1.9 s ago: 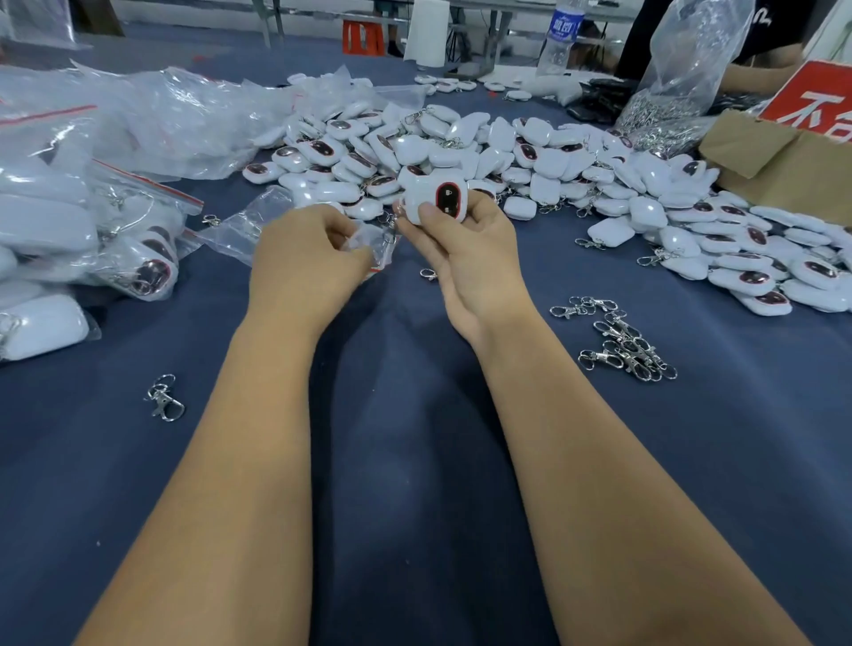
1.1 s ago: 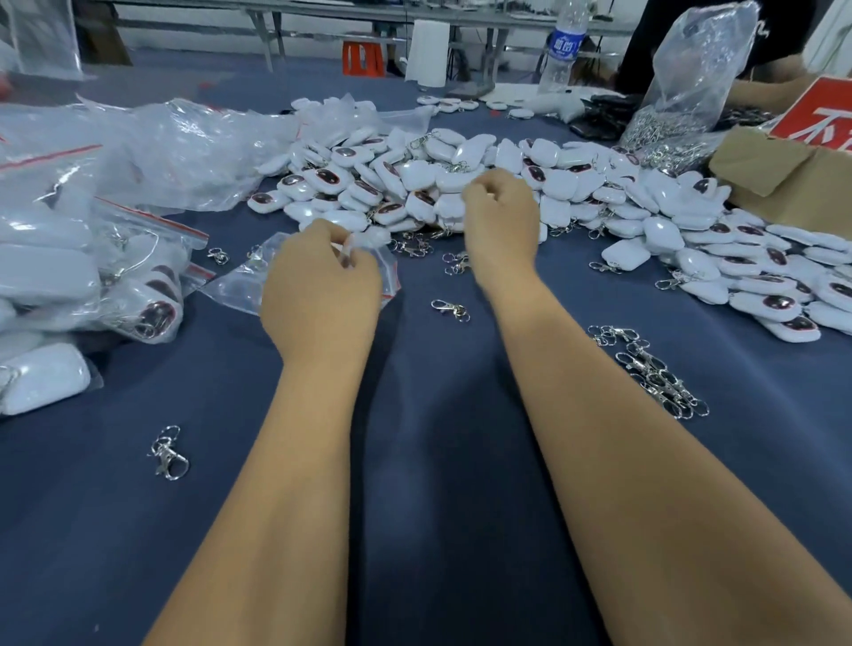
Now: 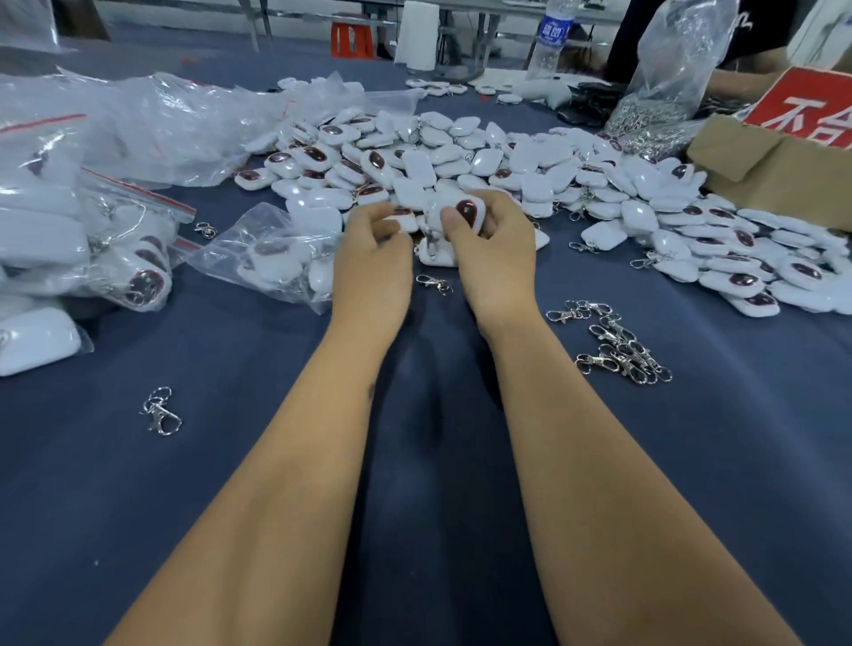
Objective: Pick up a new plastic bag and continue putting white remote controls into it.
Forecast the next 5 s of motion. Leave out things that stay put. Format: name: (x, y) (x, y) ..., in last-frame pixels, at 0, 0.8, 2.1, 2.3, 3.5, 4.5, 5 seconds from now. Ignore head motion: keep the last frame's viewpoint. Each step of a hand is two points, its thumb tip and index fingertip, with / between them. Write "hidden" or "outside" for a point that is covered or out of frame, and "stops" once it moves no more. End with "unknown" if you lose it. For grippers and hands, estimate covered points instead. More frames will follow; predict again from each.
clear zip bag with red strip: (266, 253) (266, 253) (266, 253) (266, 253) (228, 257) (260, 255) (260, 255)
white keychain remote: (455, 213) (427, 231) (422, 243) (438, 228) hidden hidden hidden
white keychain remote: hidden hidden hidden hidden (485, 250) (414, 231) (421, 231)
left hand: (398, 238)/(401, 206) (403, 249)/(408, 220) (413, 238)/(422, 246) (432, 223)/(443, 219) (350, 199)/(349, 189) (403, 238)/(420, 208) (423, 248)/(421, 219)
right hand: (448, 212)/(455, 210) (419, 254)/(421, 221) (429, 252)/(407, 242) (443, 227)/(434, 217) (391, 249)/(363, 228) (432, 232)/(408, 228) (429, 223)/(426, 213)

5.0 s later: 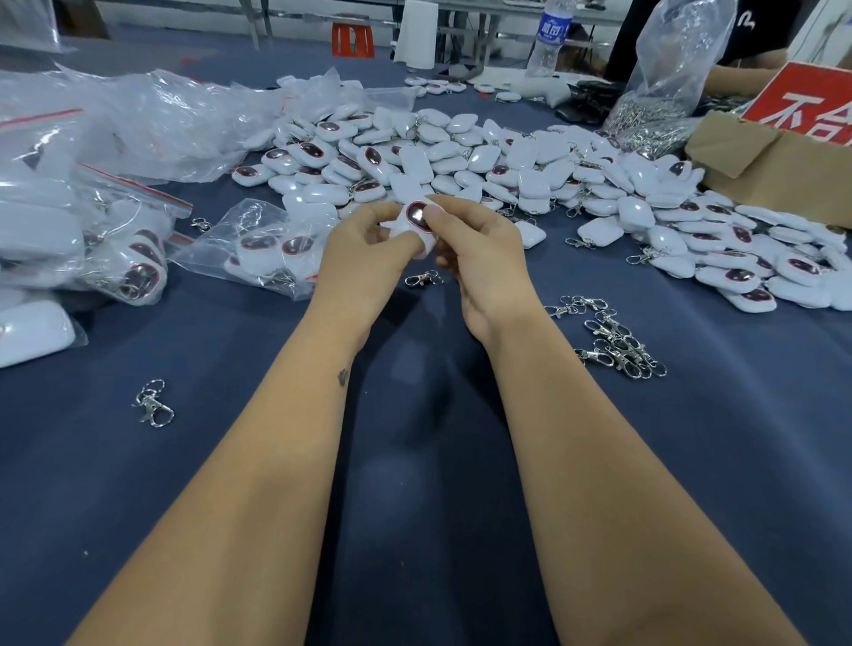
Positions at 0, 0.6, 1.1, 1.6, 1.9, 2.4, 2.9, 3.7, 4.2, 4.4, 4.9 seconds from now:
clear zip bag with red strip: (256, 248) (256, 248) (256, 248) (256, 248) (256, 248) (327, 247) (212, 245) (255, 250) stops
white keychain remote: (417, 225) (418, 226) (415, 229) (422, 225) (440, 212) (393, 194) hidden hidden hidden hidden hidden
white keychain remote: hidden hidden hidden hidden hidden (491, 253) (491, 253) (445, 223) (424, 226) (423, 229) (416, 227)
left hand: (418, 242)/(416, 213) (419, 239)/(427, 219) (409, 237)/(424, 229) (416, 228)/(427, 211) (407, 203)/(410, 171) (324, 215)/(336, 215) (325, 188)/(334, 174) (384, 228)/(412, 217) (409, 240)/(434, 228) (419, 249)/(434, 224) (416, 256)/(413, 217)
right hand: (424, 217)/(421, 208) (424, 234)/(410, 217) (421, 239)/(404, 220) (428, 237)/(414, 215) (447, 219)/(449, 207) (394, 214)/(406, 198) (339, 270)/(333, 288) (480, 212)/(453, 201) (444, 204)/(418, 191) (432, 217)/(417, 205) (423, 228)/(411, 205)

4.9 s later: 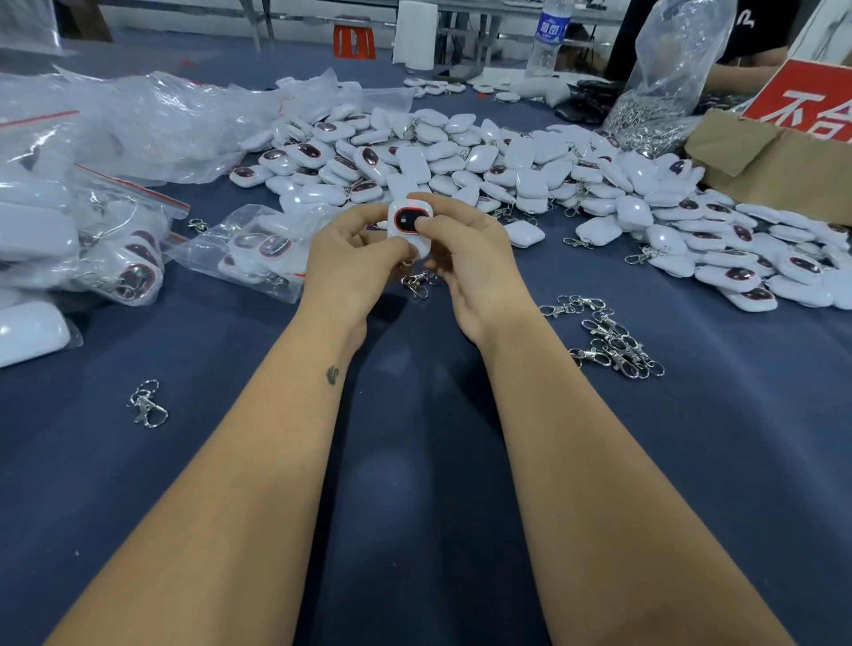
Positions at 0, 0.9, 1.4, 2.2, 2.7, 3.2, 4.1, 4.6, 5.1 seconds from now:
clear zip bag with red strip: (250, 250) (250, 250) (250, 250) (205, 250) (253, 253) stops
white keychain remote: (410, 226) (411, 230) (428, 211) hidden hidden hidden hidden hidden hidden
white keychain remote: (523, 233) (523, 233) (523, 233) (523, 233) (509, 234) (448, 235) (404, 229) stops
left hand: (412, 256)/(409, 217) (404, 233)/(411, 218) (385, 194)/(405, 170) (313, 186)/(319, 167) (440, 235)/(456, 211) (404, 232)/(406, 208) (411, 253)/(421, 234) (392, 252)/(396, 254) (398, 233)/(412, 240)
right hand: (419, 228)/(406, 204) (416, 235)/(403, 210) (436, 213)/(432, 202) (331, 262)/(306, 267) (488, 248)/(519, 201) (477, 202)/(474, 186) (414, 231)/(401, 222) (410, 228)/(396, 227) (411, 236)/(396, 225)

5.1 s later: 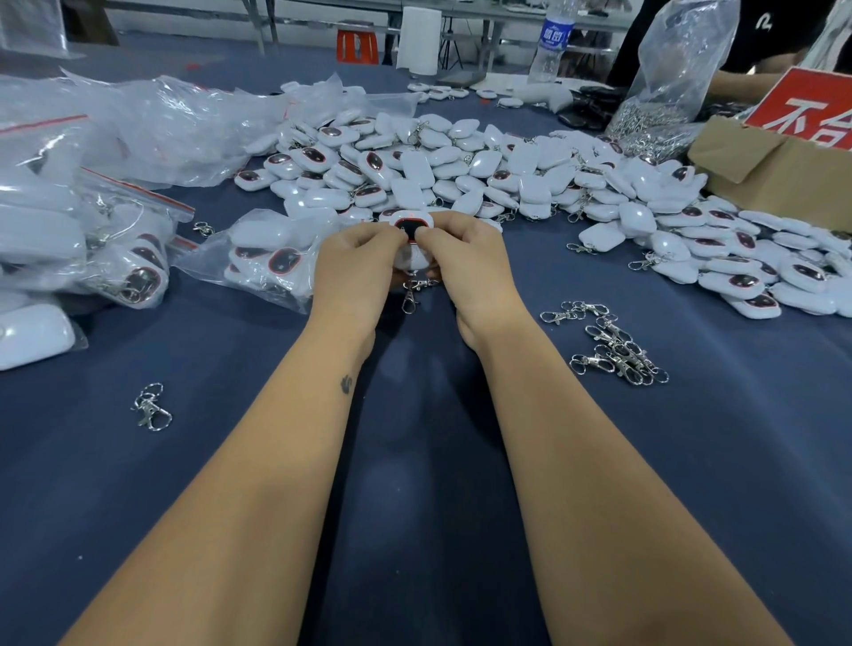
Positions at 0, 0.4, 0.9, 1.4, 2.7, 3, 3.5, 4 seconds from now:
clear zip bag with red strip: (256, 257) (256, 257) (209, 258) (317, 259) (254, 256) stops
white keychain remote: (411, 240) (408, 238) (419, 215) (351, 213) hidden hidden hidden hidden
white keychain remote: (477, 229) (477, 229) (477, 229) (477, 229) (446, 216) (443, 214) (415, 228) (416, 235)
left hand: (402, 238)/(416, 245) (397, 236)/(410, 237) (316, 186)/(336, 171) (305, 195)/(322, 179) (361, 231)/(367, 215) (396, 236)/(403, 208) (406, 227)/(424, 208) (409, 232)/(436, 213)
right hand: (416, 241)/(400, 230) (410, 241)/(397, 228) (429, 215)/(437, 223) (357, 227)/(366, 226) (452, 231)/(437, 233) (454, 204)/(448, 222) (408, 252)/(397, 236) (417, 260)/(403, 238)

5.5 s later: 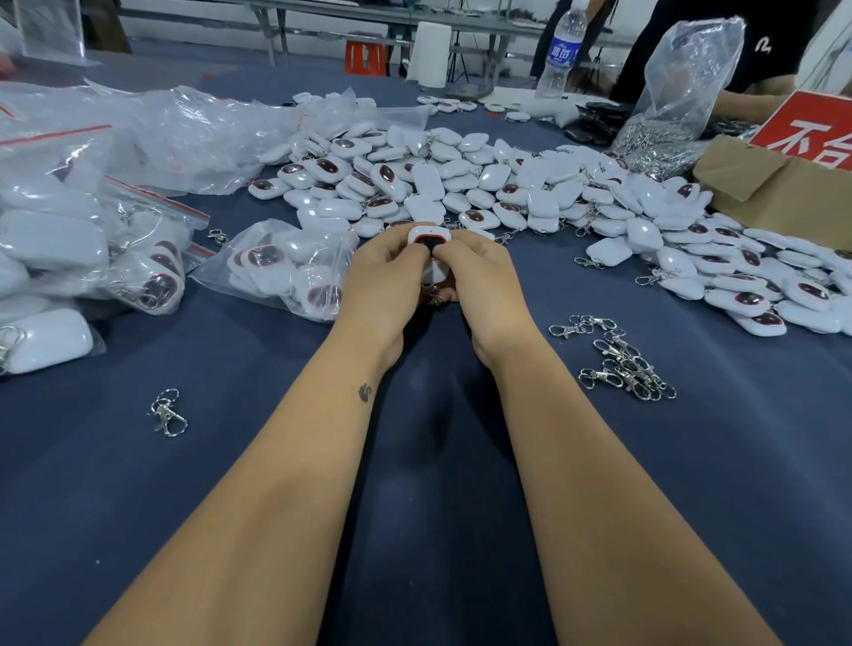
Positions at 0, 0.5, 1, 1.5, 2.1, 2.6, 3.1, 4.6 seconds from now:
clear zip bag with red strip: (280, 269) (280, 269) (336, 280) (224, 270) (284, 262) stops
white keychain remote: (430, 252) (463, 231) (390, 213) hidden hidden hidden hidden hidden
white keychain remote: hidden hidden (485, 262) (485, 262) (468, 256) (455, 251) (421, 225) (426, 245)
left hand: (420, 256)/(444, 236) (409, 212)/(430, 175) (347, 209)/(358, 201) (339, 202)/(355, 180) (389, 218)/(409, 169) (452, 272)/(469, 232) (412, 233)/(440, 246) (417, 240)/(441, 209)
right hand: (433, 254)/(416, 261) (468, 231)/(459, 231) (380, 216)/(382, 197) (342, 259)/(330, 221) (454, 260)/(459, 219) (470, 223)/(460, 258) (437, 244)/(442, 222) (427, 240)/(418, 252)

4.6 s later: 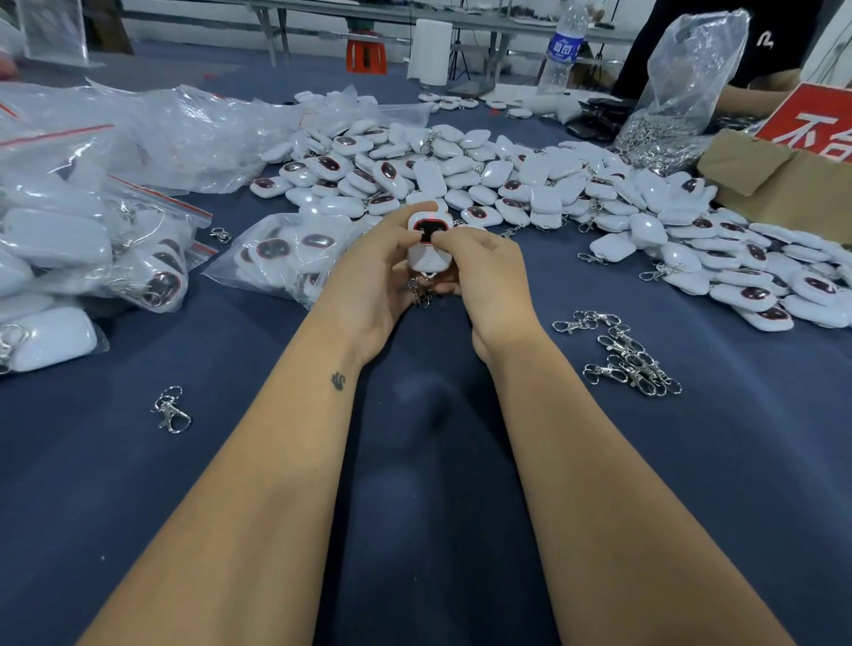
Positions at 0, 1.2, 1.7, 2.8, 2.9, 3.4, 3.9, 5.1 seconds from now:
clear zip bag with red strip: (282, 257) (334, 260) (255, 257) (418, 235) (408, 218) (398, 225) (400, 226) (404, 242)
white keychain remote: (429, 241) (464, 224) (385, 256) hidden hidden hidden hidden hidden
left hand: (420, 236)/(443, 205) (356, 205)/(343, 188) (371, 213)/(384, 213) (407, 214)/(428, 209) (378, 187)/(402, 203) (353, 172)/(372, 209) (355, 174)/(364, 208) (363, 178)/(369, 207)
right hand: (429, 236)/(421, 248) (443, 231)/(441, 222) (367, 254)/(366, 243) (466, 214)/(461, 215) (491, 215)/(493, 193) (456, 208)/(459, 198) (462, 207)/(466, 201) (432, 229)/(437, 219)

